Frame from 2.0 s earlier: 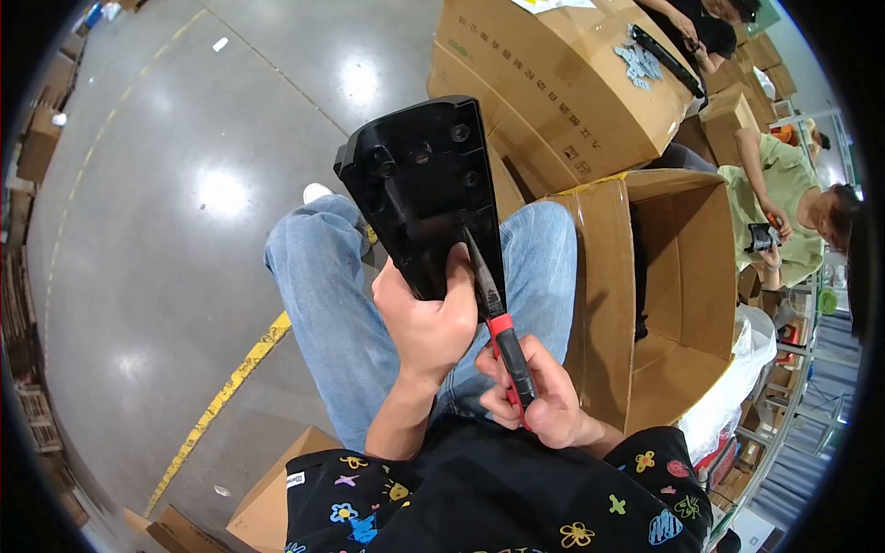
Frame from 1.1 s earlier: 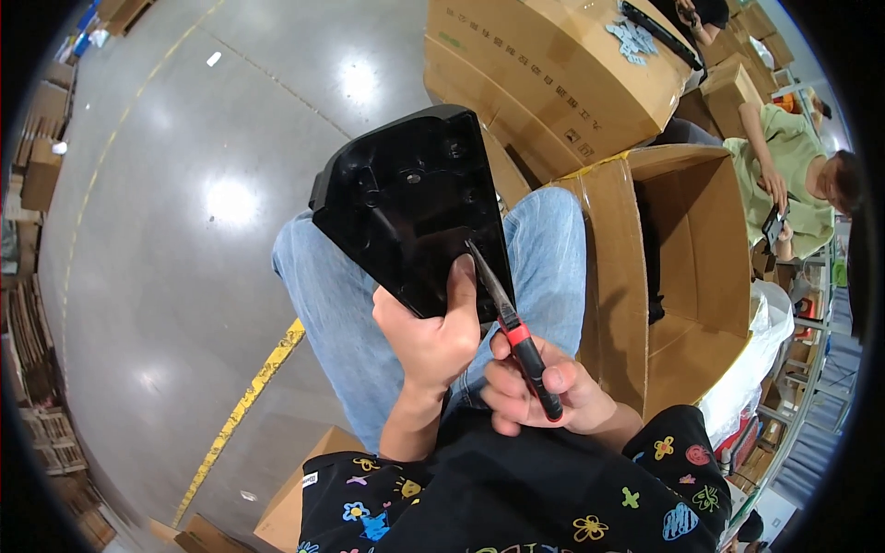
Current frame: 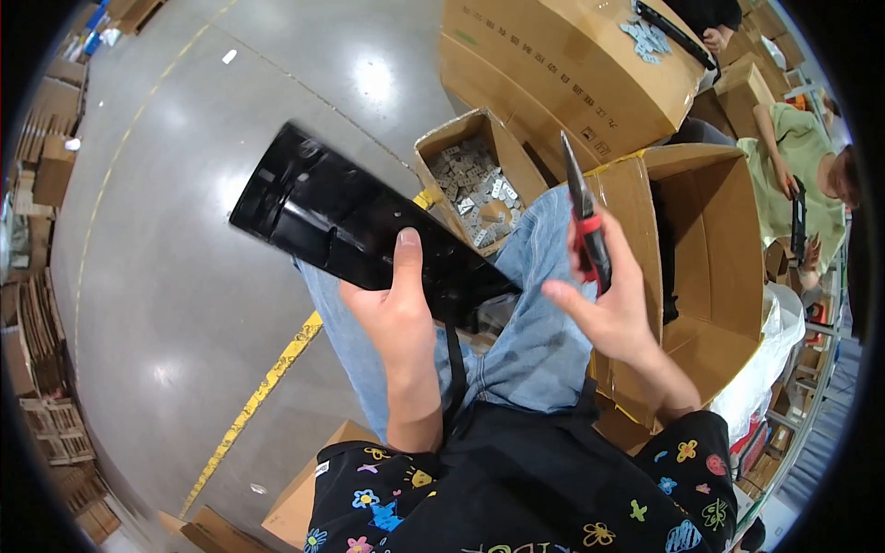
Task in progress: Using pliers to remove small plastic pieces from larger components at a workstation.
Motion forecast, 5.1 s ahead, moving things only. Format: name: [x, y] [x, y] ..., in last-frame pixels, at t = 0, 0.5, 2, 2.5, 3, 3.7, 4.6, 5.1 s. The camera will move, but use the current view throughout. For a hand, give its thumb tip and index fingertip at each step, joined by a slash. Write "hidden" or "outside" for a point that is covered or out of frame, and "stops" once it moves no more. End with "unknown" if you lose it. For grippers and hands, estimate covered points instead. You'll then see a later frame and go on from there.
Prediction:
red-handled needle-nose pliers: [588, 221] [709, 121] [501, 307] [492, 333] [501, 356] [500, 303] [520, 300] [640, 26]
long black plastic panel: [366, 228] [517, 285] [463, 200] [445, 216] [446, 206] [411, 202] [406, 209] [603, 3]
left hand: [415, 231]/[393, 214] [418, 246]/[514, 229] [410, 266]/[419, 195] [412, 282]/[406, 213] [406, 318]/[494, 239] [404, 314]/[372, 227] [368, 240]/[389, 195] [435, 207]/[435, 197]
right hand: [548, 286]/[577, 203] [699, 161]/[690, 131] [561, 364]/[519, 372] [546, 401]/[505, 388] [550, 417]/[485, 387] [538, 332]/[517, 277] [501, 319]/[501, 260] [623, 24]/[618, 35]

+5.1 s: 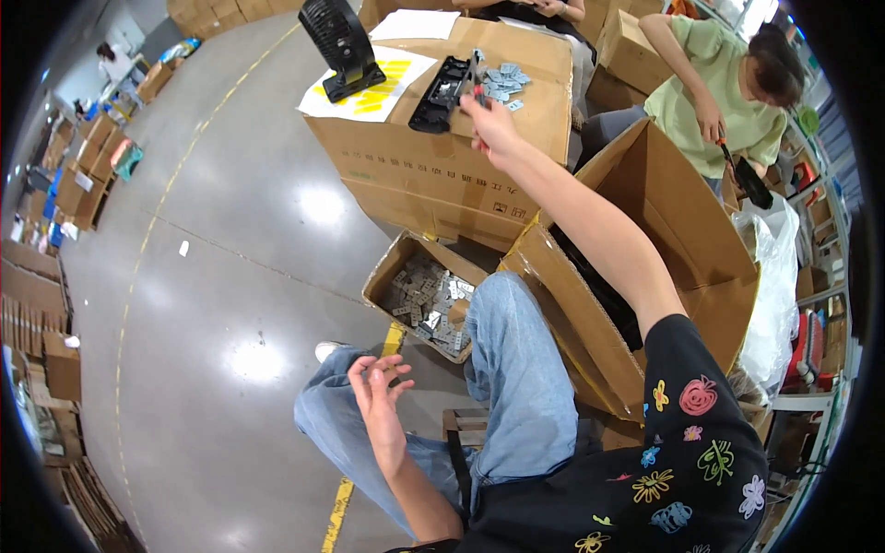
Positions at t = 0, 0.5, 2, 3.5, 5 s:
red-handled needle-nose pliers: [478, 86] [629, 191] [680, 281] [443, 319] [497, 369]
long black plastic panel: hidden hidden [654, 220] [247, 356] [408, 395]
left hand: [375, 369]/[375, 357] [409, 360]/[413, 356] [423, 360]/[429, 353] [212, 351]/[233, 308] [451, 394]/[450, 375]
right hand: [462, 97]/[465, 109] [622, 189]/[613, 196] [656, 301]/[663, 278] [443, 328]/[448, 323] [490, 376]/[482, 370]

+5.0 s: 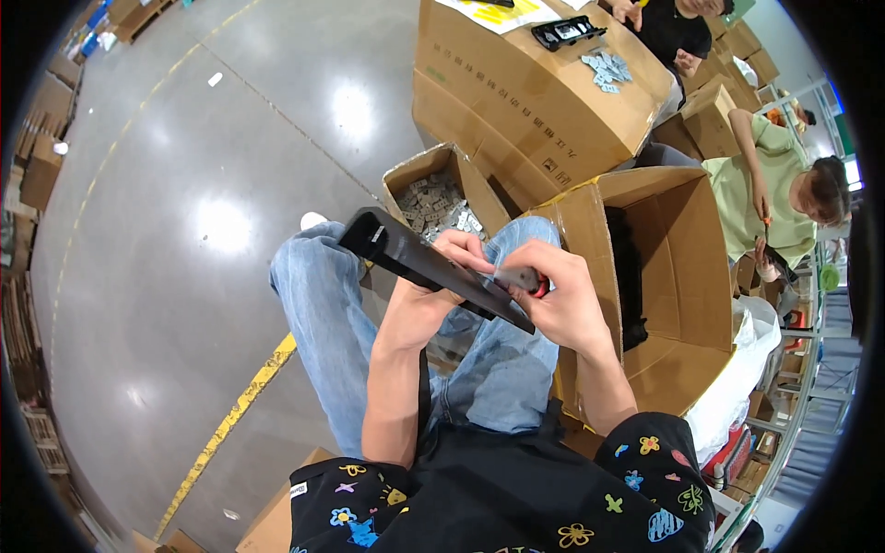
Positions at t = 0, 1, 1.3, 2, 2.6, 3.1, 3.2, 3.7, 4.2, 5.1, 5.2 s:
red-handled needle-nose pliers: [528, 282] [473, 318] [455, 321] [452, 333] [472, 335] [450, 347] [450, 346] [466, 337] [482, 354] [489, 269] [516, 254]
long black plastic panel: [431, 267] [373, 227] [375, 229] [355, 247] [375, 245] [354, 251] [349, 251] [354, 252] [366, 261] [360, 246] [339, 250]
left hand: [479, 284]/[484, 264] [401, 246]/[397, 237] [405, 255]/[402, 242] [395, 269]/[390, 259] [405, 273]/[399, 264] [399, 276]/[394, 260] [397, 274]/[391, 258] [400, 280]/[390, 262] [419, 286]/[405, 267] [383, 267]/[374, 257] [368, 262]/[362, 251]
right hand: [515, 288]/[517, 275] [511, 389]/[483, 377] [496, 405]/[445, 370] [468, 396]/[456, 381] [489, 405]/[476, 373] [465, 416]/[448, 392] [468, 416]/[449, 391] [514, 409]/[453, 363] [511, 348]/[444, 370] [503, 294]/[484, 243] [494, 310]/[501, 240]

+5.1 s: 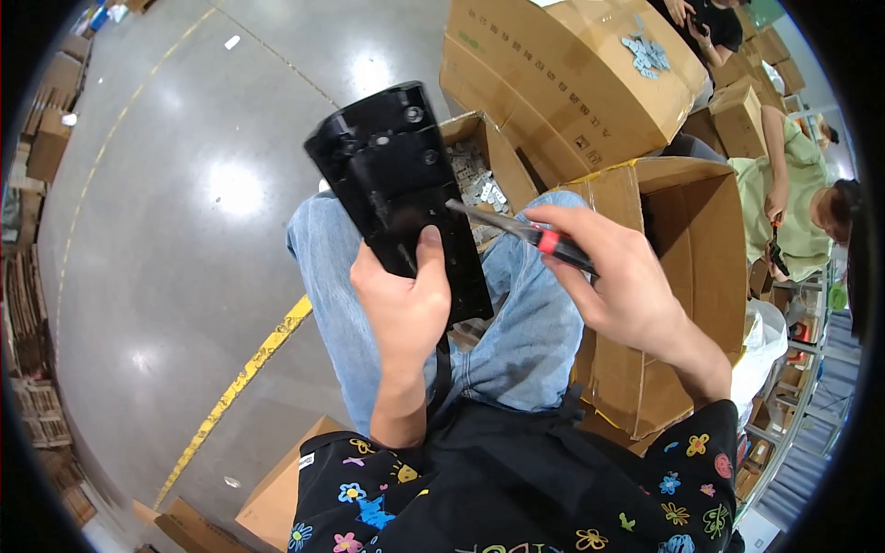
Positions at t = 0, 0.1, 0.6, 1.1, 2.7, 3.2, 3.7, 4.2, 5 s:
red-handled needle-nose pliers: [543, 241] [571, 228] [671, 151] [608, 248] [497, 286] [466, 310] [501, 331] [484, 344] [513, 241]
long black plastic panel: [404, 205] [383, 207] [483, 230] [442, 208] [465, 191] [437, 206] [444, 191] [442, 195] [445, 182]
left hand: [428, 229]/[418, 217] [413, 222]/[407, 210] [388, 300]/[450, 213] [411, 228]/[449, 165] [417, 243]/[410, 182] [393, 248]/[402, 196] [410, 282]/[403, 201] [422, 288]/[404, 205] [412, 276]/[369, 196]
right hand: [553, 268]/[542, 213] [543, 284]/[556, 212] [660, 181]/[652, 144] [714, 325]/[584, 279] [592, 350]/[507, 346] [511, 376]/[486, 375] [562, 410]/[467, 371] [520, 407]/[455, 343] [556, 252]/[524, 219]

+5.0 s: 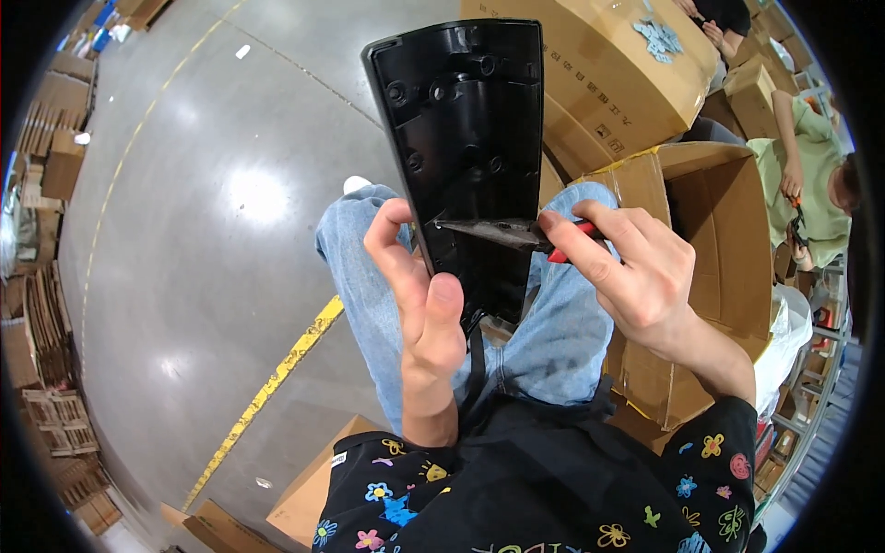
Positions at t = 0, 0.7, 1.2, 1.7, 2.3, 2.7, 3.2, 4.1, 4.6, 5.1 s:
red-handled needle-nose pliers: [542, 236] [566, 248] [600, 240] [564, 193] [647, 33] [702, 233] [587, 306] [596, 278] [644, 272] [719, 261]
long black plastic panel: [470, 180] [442, 187] [446, 191] [480, 177] [609, 7] stops
long black plastic panel: hidden hidden hidden hidden hidden hidden hidden [592, 245] [638, 222] [709, 186]
left hand: [447, 276]/[398, 199] [417, 225]/[424, 180] [492, 250]/[457, 186] [483, 214]/[451, 172] [466, 212]/[465, 185] [475, 214]/[478, 201] [453, 216]/[447, 205] [445, 231]/[450, 224] [456, 218]/[459, 212] [550, 165]/[567, 178]
right hand: [584, 245]/[552, 214] [532, 299]/[543, 240] [562, 264]/[581, 222] [548, 220]/[551, 190] [645, 40]/[645, 44] [690, 220]/[698, 235] [589, 318]/[595, 309] [591, 268]/[591, 268] [567, 230]/[565, 232] [707, 266]/[713, 246]

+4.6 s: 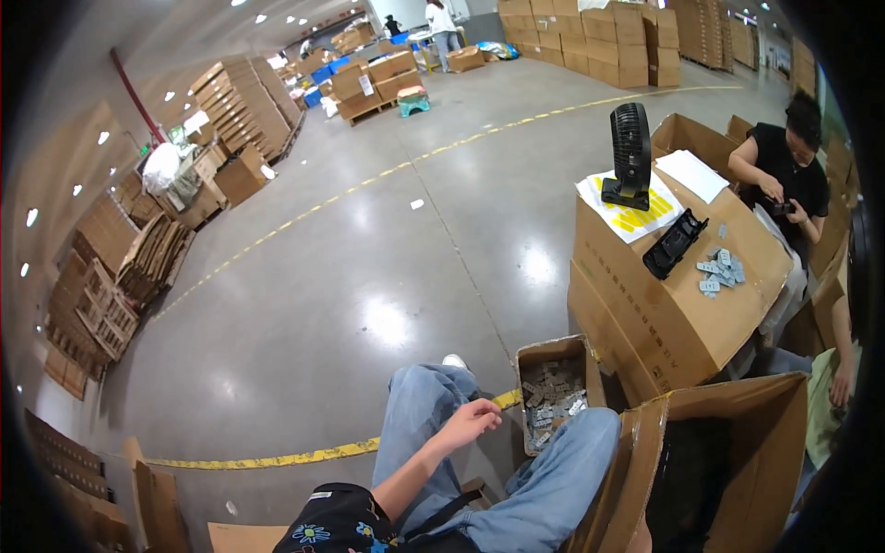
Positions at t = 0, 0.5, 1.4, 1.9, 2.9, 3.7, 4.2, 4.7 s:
red-handled needle-nose pliers: [655, 506] [716, 498] [549, 408] [531, 431] [596, 402] [536, 466] [546, 455] [545, 464]
long black plastic panel: [668, 459] [729, 423] [442, 307] [443, 317] [503, 371] [475, 422] [488, 419] [470, 400]
small silver badge plate: hidden hidden hidden hidden [582, 383] [505, 440] hidden hidden
left hand: [494, 415]/[500, 411] [566, 396]/[581, 409] [446, 308]/[448, 301] [448, 317]/[448, 313] [519, 383]/[518, 365] [496, 450]/[509, 434] [503, 439]/[513, 427] [480, 399]/[485, 394]
right hand: [611, 458]/[608, 459] [702, 503]/[715, 484] [547, 413]/[556, 405] [530, 432]/[537, 430] [587, 386]/[594, 386] [515, 458]/[513, 441] [520, 450]/[522, 437] [546, 491]/[541, 461]

